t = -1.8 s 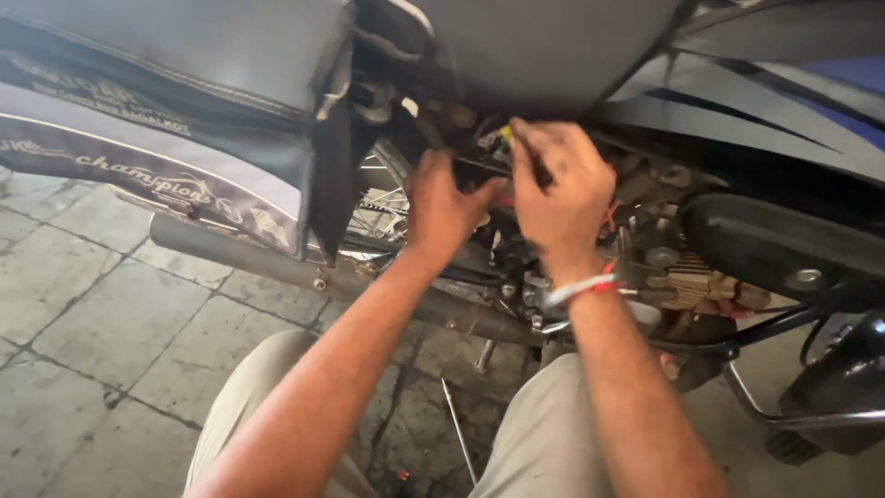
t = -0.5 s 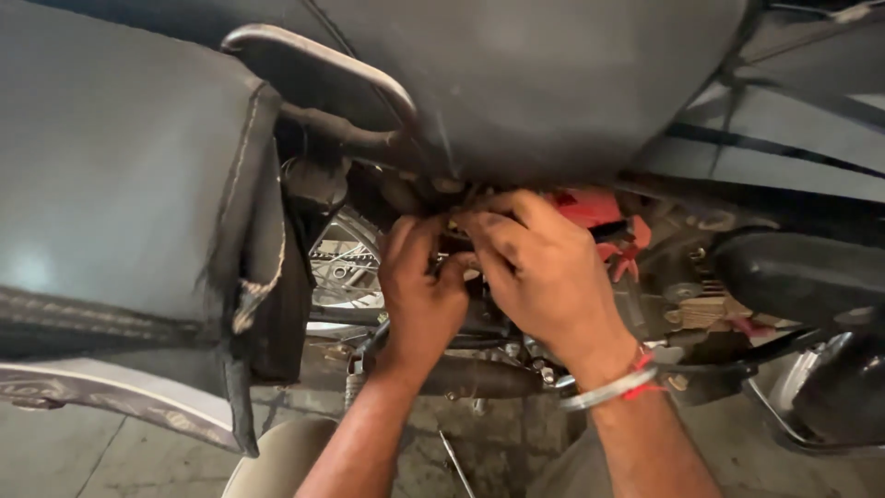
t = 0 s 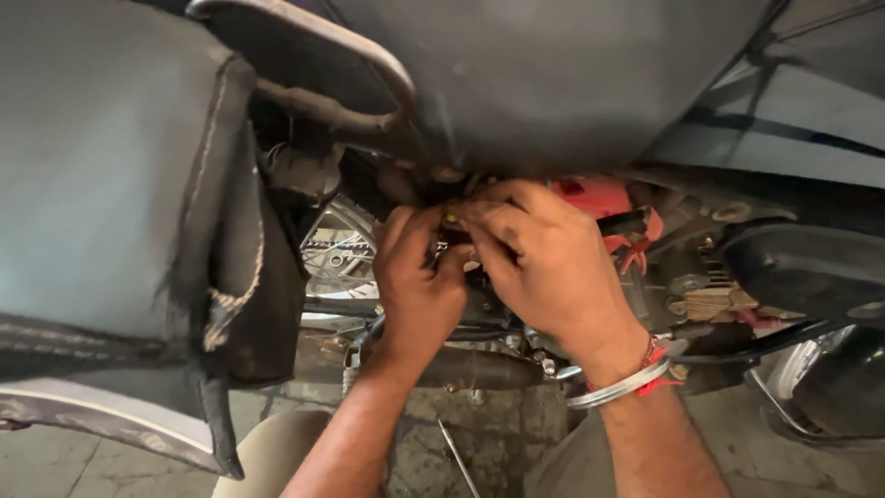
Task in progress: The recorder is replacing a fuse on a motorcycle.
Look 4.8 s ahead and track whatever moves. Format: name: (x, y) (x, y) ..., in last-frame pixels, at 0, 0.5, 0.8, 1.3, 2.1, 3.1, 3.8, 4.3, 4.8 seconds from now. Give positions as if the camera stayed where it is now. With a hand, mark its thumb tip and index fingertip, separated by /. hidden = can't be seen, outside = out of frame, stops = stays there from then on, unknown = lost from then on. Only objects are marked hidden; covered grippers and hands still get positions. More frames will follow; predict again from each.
left hand: (461, 246)/(450, 208) (463, 243)/(449, 210) (466, 244)/(446, 210) (443, 243)/(437, 219) (456, 255)/(423, 231) (449, 256)/(414, 225) (440, 247)/(408, 224) (463, 247)/(422, 219) (434, 278)/(422, 259)
right hand: (474, 229)/(469, 215) (470, 229)/(460, 212) (476, 241)/(450, 216) (454, 277)/(453, 235) (583, 408)/(599, 385) outside outside outside outside

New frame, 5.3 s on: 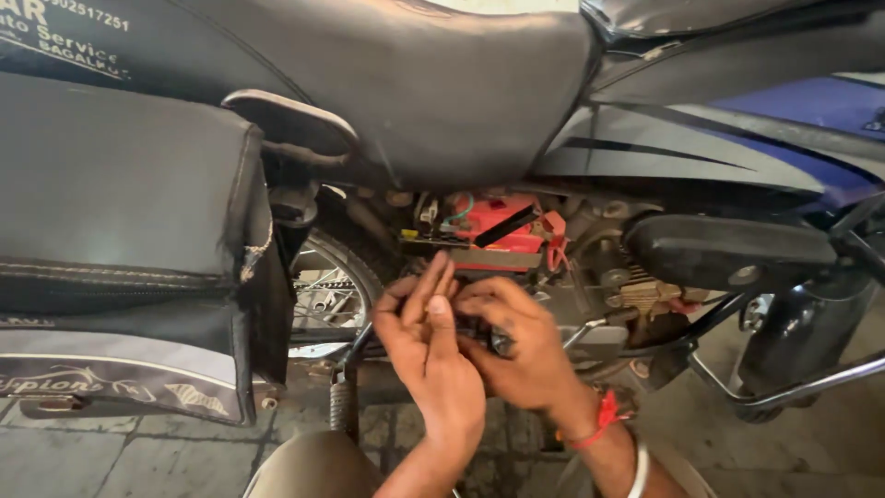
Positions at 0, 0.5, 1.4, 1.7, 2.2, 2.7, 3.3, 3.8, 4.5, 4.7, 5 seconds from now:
small yellow blade fuse: hidden (455, 286) (429, 221) (425, 218) (421, 217) (424, 218) (425, 218) (426, 220) (436, 215) stops
left hand: (436, 298)/(414, 280) (431, 280)/(409, 264) (435, 241)/(400, 225) (437, 242)/(399, 227) (436, 241)/(400, 222) (438, 241)/(396, 218) (437, 241)/(395, 218) (435, 240)/(391, 216) (439, 257)/(380, 244) stops
right hand: (460, 333)/(463, 303) (467, 295)/(472, 280) (441, 220)/(438, 212) (444, 213)/(442, 211) (442, 215)/(443, 218) (445, 215)/(446, 215) (433, 219)/(461, 223) (435, 226)/(464, 231) (451, 215)/(484, 222) (446, 218)/(479, 217) (444, 220)/(477, 219)

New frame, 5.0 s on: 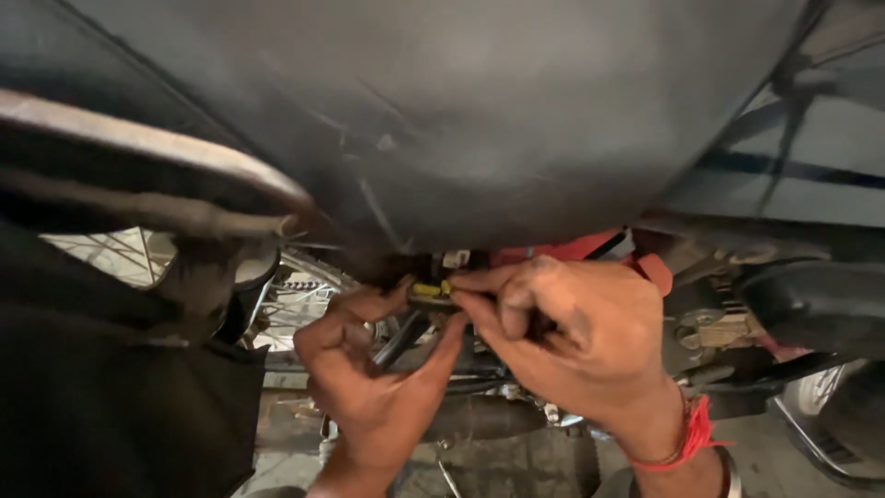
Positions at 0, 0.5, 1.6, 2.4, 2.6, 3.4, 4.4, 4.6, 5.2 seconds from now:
small yellow blade fuse: (445, 286) (447, 293) (460, 280) (442, 267) (440, 272) (435, 314) (447, 364) (442, 335) (476, 325)
left hand: (458, 319)/(361, 311) (454, 320)/(366, 308) (448, 325)/(354, 318) (446, 310)/(355, 300) (448, 315)/(358, 307) (449, 327)/(362, 329) (454, 346)/(392, 321) (451, 345)/(395, 323) (459, 344)/(406, 337)
right hand: (466, 294)/(525, 309) (465, 300)/(527, 328) (475, 291)/(540, 321) (449, 277)/(514, 311) (448, 284)/(517, 315) (450, 321)/(514, 354) (463, 366)/(466, 352) (455, 349)/(470, 331) (486, 343)/(515, 316)

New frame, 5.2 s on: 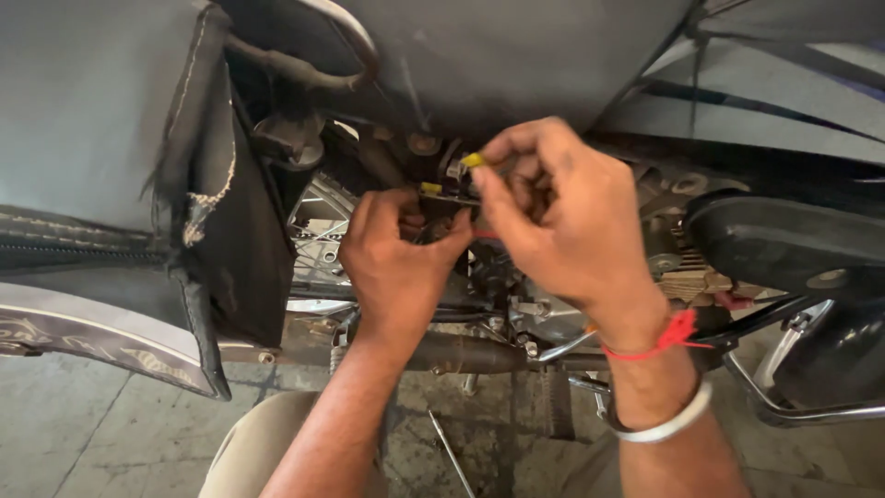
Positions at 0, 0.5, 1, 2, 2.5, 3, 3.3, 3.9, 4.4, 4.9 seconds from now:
small yellow blade fuse: (473, 160) (493, 171) (496, 172) (456, 189) (455, 189) hidden hidden hidden hidden hidden
left hand: (463, 212)/(423, 198) (465, 217)/(425, 197) (470, 214)/(431, 197) (464, 214)/(423, 190) (458, 213)/(423, 190) (458, 214)/(422, 192) (463, 215)/(426, 190) (458, 211)/(424, 171) (469, 224)/(454, 196) (460, 238)/(464, 222)
right hand: (479, 174)/(500, 155) (500, 187)/(516, 175) (507, 183)/(511, 162) (474, 207)/(470, 188) (465, 204)/(464, 190) (462, 209)/(471, 202) (459, 206)/(473, 206) (456, 223)/(470, 194) (504, 300)/(509, 289) (467, 247)/(448, 236)

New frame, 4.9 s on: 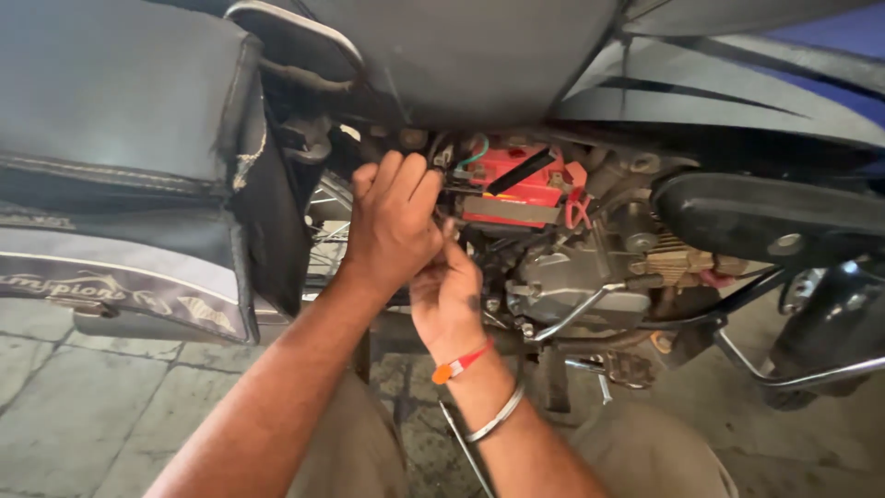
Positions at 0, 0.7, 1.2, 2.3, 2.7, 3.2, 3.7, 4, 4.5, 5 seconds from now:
left hand: (434, 214)/(433, 198) (422, 219)/(434, 196) (430, 220)/(437, 193) (425, 217)/(432, 192) (425, 219)/(431, 195) (427, 212)/(437, 181) (426, 212)/(437, 184) (440, 218)/(440, 194) (448, 221)/(439, 179) (391, 329)/(385, 283)
right hand: (447, 228)/(430, 221) (438, 212)/(427, 208) (435, 228)/(447, 225) (417, 218)/(422, 213) (420, 216)/(419, 214) (430, 216)/(427, 209) (431, 210)/(417, 219) (368, 229)/(363, 218) (381, 227)/(402, 205) (496, 272)/(494, 263)

